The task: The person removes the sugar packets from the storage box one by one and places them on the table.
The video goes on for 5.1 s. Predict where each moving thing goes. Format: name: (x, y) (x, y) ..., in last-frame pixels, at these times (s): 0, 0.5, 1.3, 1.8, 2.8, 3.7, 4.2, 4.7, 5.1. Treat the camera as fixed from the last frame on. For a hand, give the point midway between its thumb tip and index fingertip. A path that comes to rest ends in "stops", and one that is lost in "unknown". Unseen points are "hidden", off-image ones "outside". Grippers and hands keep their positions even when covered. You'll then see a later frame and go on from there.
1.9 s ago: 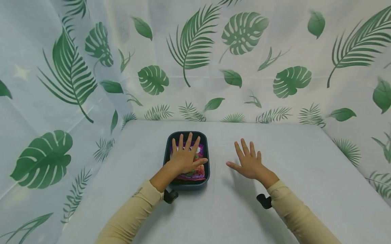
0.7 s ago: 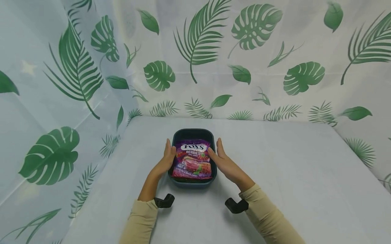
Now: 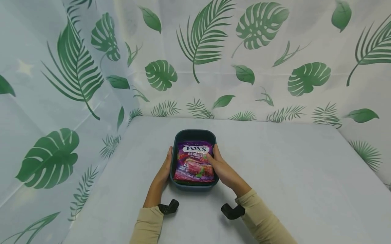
purple Fox's Berries candy packet: (195, 161) (195, 161) (192, 160) (191, 159) (195, 156) (204, 148) (211, 147) (223, 145) (235, 146)
right hand: (218, 148) (215, 152) (212, 153) (211, 154) (214, 153) (225, 146) (233, 145) (245, 143) (254, 144)

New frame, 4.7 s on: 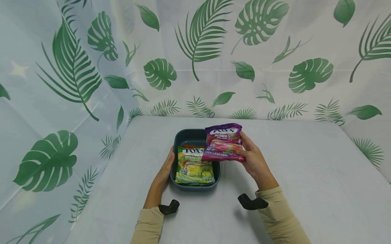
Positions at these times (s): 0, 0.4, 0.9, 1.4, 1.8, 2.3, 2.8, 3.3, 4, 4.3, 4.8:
purple Fox's Berries candy packet: (223, 142) (235, 144) (241, 146) (243, 148) (240, 150) (239, 151) (238, 151) (239, 152) (240, 153) stops
right hand: (245, 140) (255, 141) (261, 143) (262, 145) (258, 146) (257, 147) (257, 148) (258, 149) (260, 151) stops

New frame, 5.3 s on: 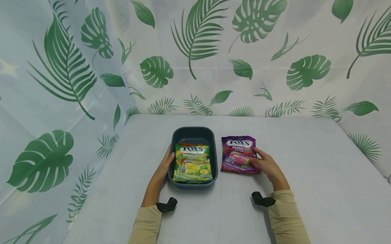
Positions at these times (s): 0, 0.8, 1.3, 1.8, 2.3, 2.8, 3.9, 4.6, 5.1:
green Fox's Spring Tea candy packet: (193, 163) (193, 163) (193, 163) (193, 163) (192, 162) (191, 162) (191, 160) (193, 155) (206, 146)
right hand: (257, 152) (252, 153) (219, 142) (210, 145) (210, 147) (204, 155) (204, 157) (209, 153) (223, 145)

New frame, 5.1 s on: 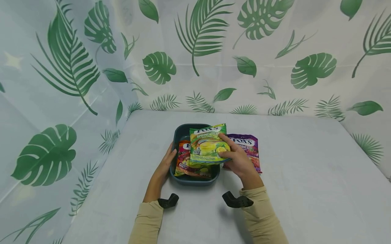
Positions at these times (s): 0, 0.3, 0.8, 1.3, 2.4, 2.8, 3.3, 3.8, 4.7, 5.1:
green Fox's Spring Tea candy packet: (208, 144) (223, 141) (249, 139) (276, 143) (289, 155) (288, 157) (286, 159) stops
right hand: (226, 143) (240, 139) (270, 136) (299, 143) (310, 152) (309, 155) (307, 158) (308, 161) stops

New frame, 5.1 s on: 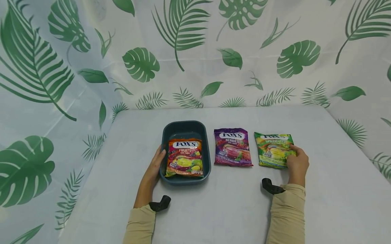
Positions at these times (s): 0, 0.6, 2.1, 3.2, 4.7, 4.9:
right hand: (299, 151) (299, 152) (214, 133) (207, 146) (195, 152) (197, 153)

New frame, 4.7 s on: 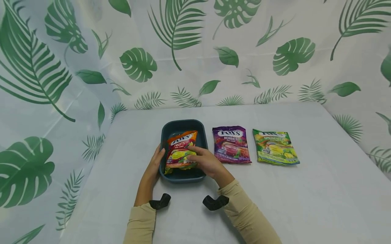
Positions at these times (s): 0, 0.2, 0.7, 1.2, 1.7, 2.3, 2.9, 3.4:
orange Fox's Fruits candy packet: (181, 150) (183, 149) (182, 150) (201, 156) (224, 168) (257, 192) (260, 198) (261, 198)
right hand: (194, 151) (196, 151) (199, 151) (219, 157) (245, 169) (277, 193) (282, 201) (284, 202)

